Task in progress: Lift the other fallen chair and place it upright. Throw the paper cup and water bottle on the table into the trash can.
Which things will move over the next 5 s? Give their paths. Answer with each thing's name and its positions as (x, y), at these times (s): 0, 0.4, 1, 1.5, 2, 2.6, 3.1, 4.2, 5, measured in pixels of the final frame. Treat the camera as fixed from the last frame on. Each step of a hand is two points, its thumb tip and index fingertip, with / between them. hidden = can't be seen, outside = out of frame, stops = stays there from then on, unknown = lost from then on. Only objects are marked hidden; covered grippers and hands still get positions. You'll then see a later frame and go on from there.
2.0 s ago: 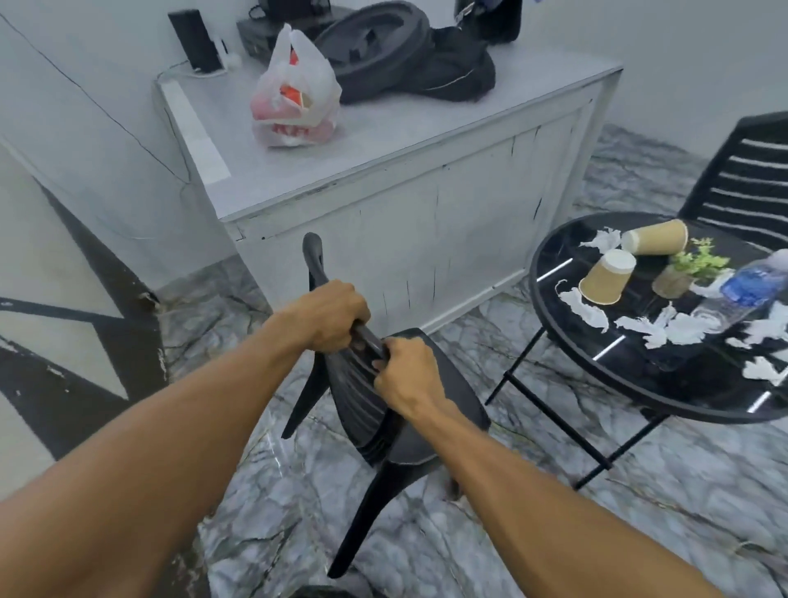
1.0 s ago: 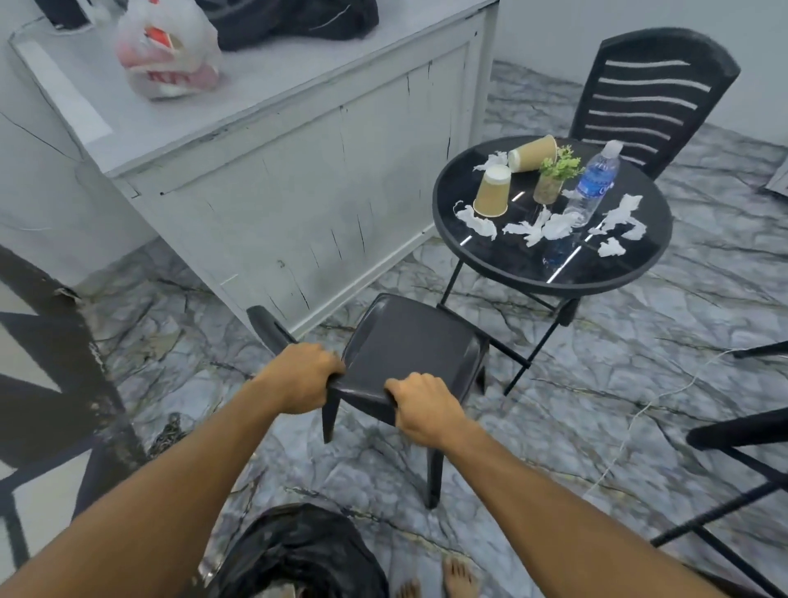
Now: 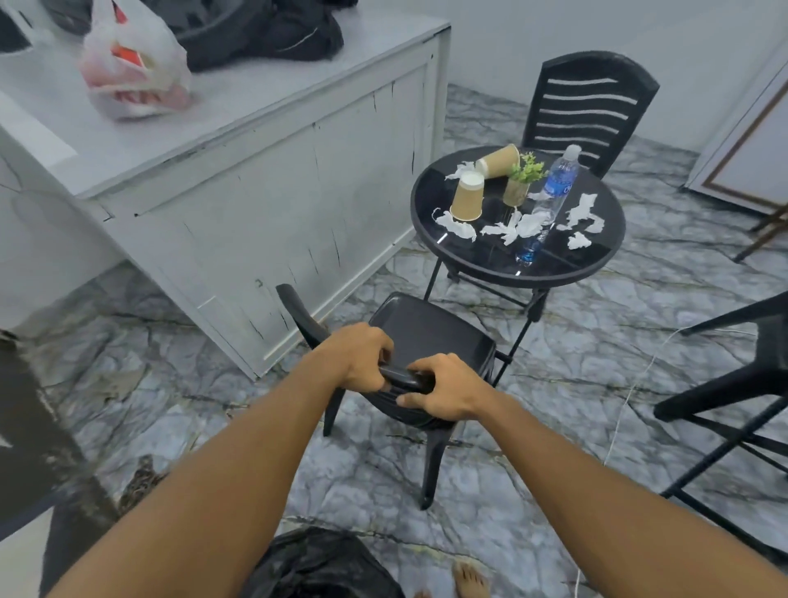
black plastic chair: (406, 358) (385, 354) stops
brown paper cup: (468, 196) (468, 196) (468, 196) (468, 196) (474, 198) (470, 197) (398, 180) outside hidden
brown paper cup: (499, 162) (499, 162) (499, 162) (499, 162) (489, 160) (480, 179) (393, 166) outside hidden
left hand: (386, 385)/(384, 366) (491, 359)/(480, 351) (601, 251)/(597, 248) (536, 182)/(530, 174) (490, 168)/(472, 158) (487, 173)/(470, 166) (434, 144)/(396, 147) outside (542, 167)/(530, 154)
right hand: (397, 397)/(411, 386) (541, 367)/(541, 372) (633, 255)/(619, 249) (579, 155)/(574, 142) (507, 137)/(491, 132) (505, 163)/(483, 151) (434, 151)/(403, 134) outside (561, 136)/(541, 128)

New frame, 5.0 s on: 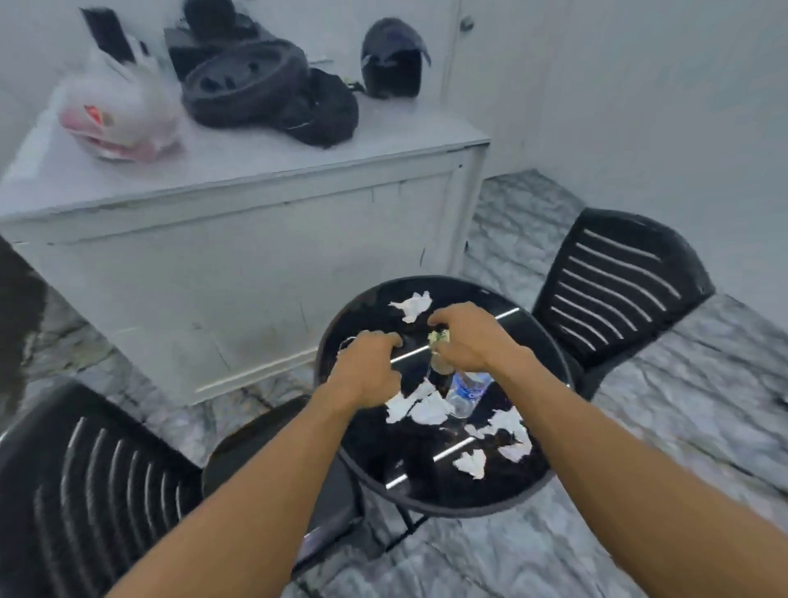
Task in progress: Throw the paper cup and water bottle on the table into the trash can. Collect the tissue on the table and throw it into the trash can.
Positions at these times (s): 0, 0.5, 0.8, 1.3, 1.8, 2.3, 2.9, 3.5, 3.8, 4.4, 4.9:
water bottle with blue label: (468, 388) (467, 373) (437, 358) (97, 432) outside outside outside stops
crumpled white tissues: (420, 404) (420, 404) (420, 404) (420, 404) (420, 404) (420, 404) (420, 404) (420, 404) (420, 404) (431, 413) (486, 430)
left hand: (393, 376)/(400, 347) (502, 397)/(488, 357) (463, 371)/(455, 342) (45, 486)/outside outside outside outside (421, 416)/(415, 391) (459, 415)/(436, 381) (425, 425)/(424, 414) (482, 464)/(487, 446)
right hand: (436, 345)/(429, 319) (516, 382)/(508, 362) (484, 382)/(473, 368) (117, 466)/(102, 439) outside outside outside (464, 419)/(458, 397) (501, 447)/(505, 401) (497, 431)/(490, 430) (505, 426)/(493, 411)

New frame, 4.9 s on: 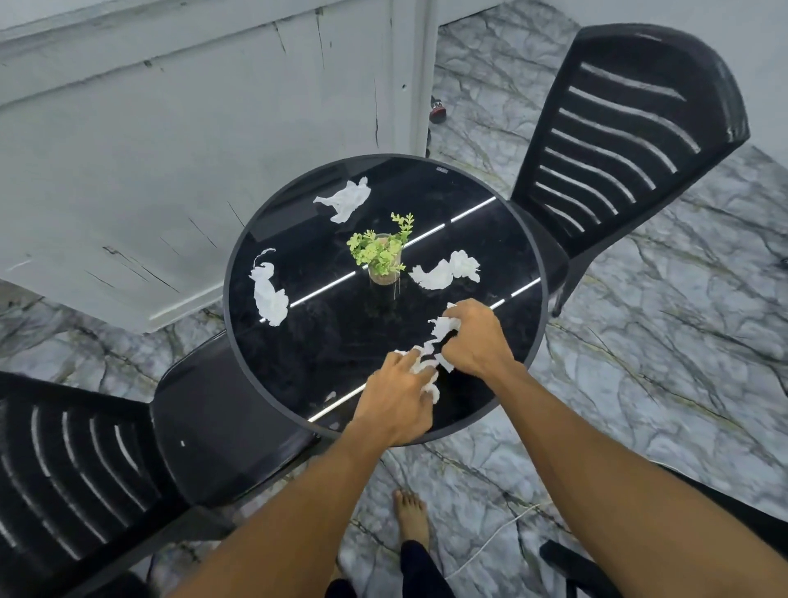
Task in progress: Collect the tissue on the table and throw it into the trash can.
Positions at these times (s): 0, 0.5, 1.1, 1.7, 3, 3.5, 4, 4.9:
crumpled white tissues: (431, 351) (417, 315) (408, 276) (303, 305) (312, 200) outside outside outside
left hand: (424, 392)/(432, 369) (385, 351)/(397, 340) (318, 324)/(331, 313) (294, 323)/(282, 282) (288, 202)/(294, 201) outside outside outside
right hand: (454, 345)/(441, 327) (450, 303)/(438, 301) (436, 270)/(420, 271) (428, 211)/(414, 206) (318, 187)/(303, 180) outside outside outside

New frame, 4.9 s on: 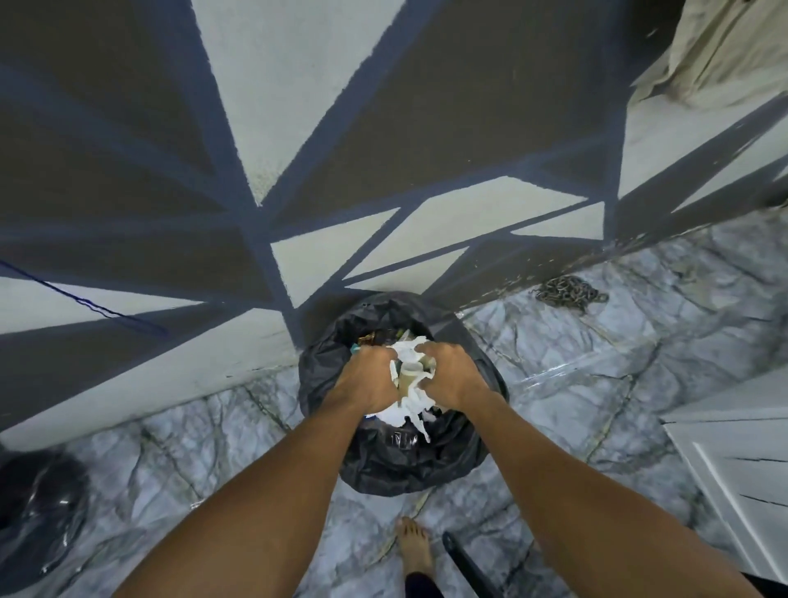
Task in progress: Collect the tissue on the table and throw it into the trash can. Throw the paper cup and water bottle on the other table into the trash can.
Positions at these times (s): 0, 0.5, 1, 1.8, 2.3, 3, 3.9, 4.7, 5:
crumpled white tissues: (410, 385) (388, 447) stops
brown paper cup: hidden hidden hidden hidden hidden hidden outside (359, 458) (359, 458)
brown paper cup: hidden hidden hidden hidden hidden hidden outside (363, 465) (357, 569)
left hand: (392, 384)/(394, 363) (308, 446)/(317, 427) outside unknown
right hand: (423, 384)/(418, 354) (341, 431)/(329, 415) outside unknown

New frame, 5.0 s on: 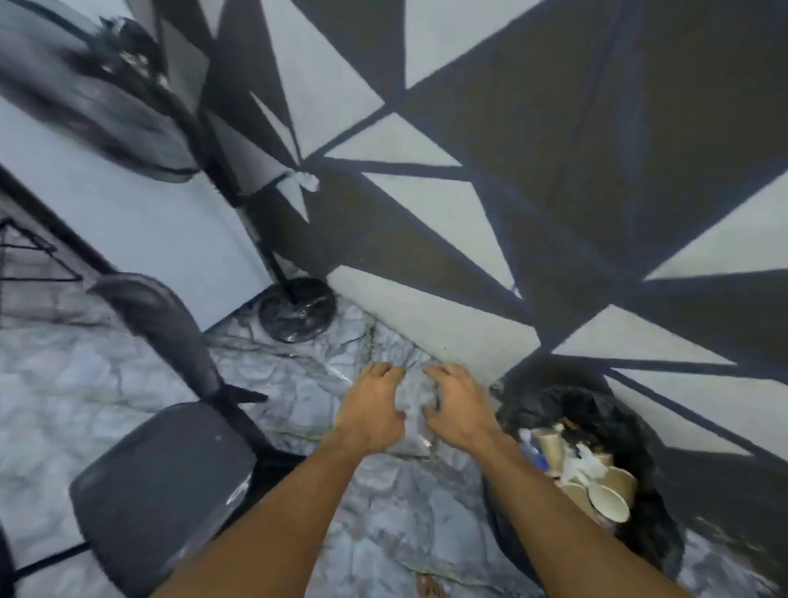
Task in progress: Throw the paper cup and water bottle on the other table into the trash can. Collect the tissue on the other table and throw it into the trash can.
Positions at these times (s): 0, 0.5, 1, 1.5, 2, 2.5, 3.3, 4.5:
clear water bottle with red and green label: outside outside outside outside outside outside (529, 416) hidden
left hand: (399, 410)/(401, 376) outside outside outside outside outside (540, 408)/(552, 387) (329, 375)/(330, 359)
right hand: (424, 407)/(423, 374) outside outside outside outside outside (582, 441)/(576, 435) (355, 378)/(344, 359)

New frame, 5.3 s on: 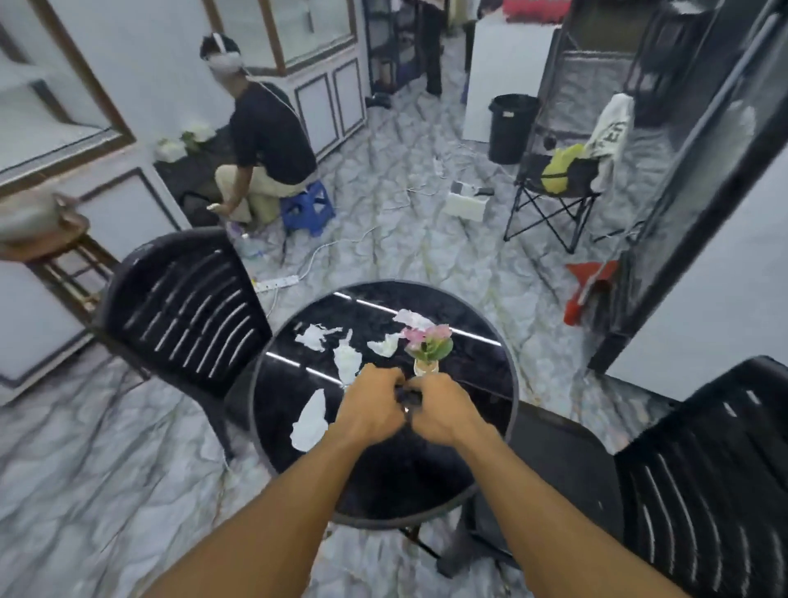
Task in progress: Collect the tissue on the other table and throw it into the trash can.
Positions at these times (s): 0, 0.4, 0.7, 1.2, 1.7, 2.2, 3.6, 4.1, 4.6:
crumpled white tissues: (347, 360) (347, 360) (343, 364) (349, 342) (348, 332) (418, 313) (443, 280) (653, 397) outside
left hand: (400, 405)/(402, 396) (315, 435)/(320, 387) (316, 408)/(317, 411) (320, 351)/(323, 320) (322, 341)/(332, 340) (377, 325)/(376, 309) (402, 286)/(410, 282) (605, 386)/(625, 388) outside
right hand: (406, 412)/(401, 403) (360, 396)/(342, 369) (362, 379)/(354, 381) (376, 358)/(368, 351) (381, 335)/(373, 337) (440, 310)/(431, 303) (451, 290)/(452, 284) (667, 418)/(669, 407) outside

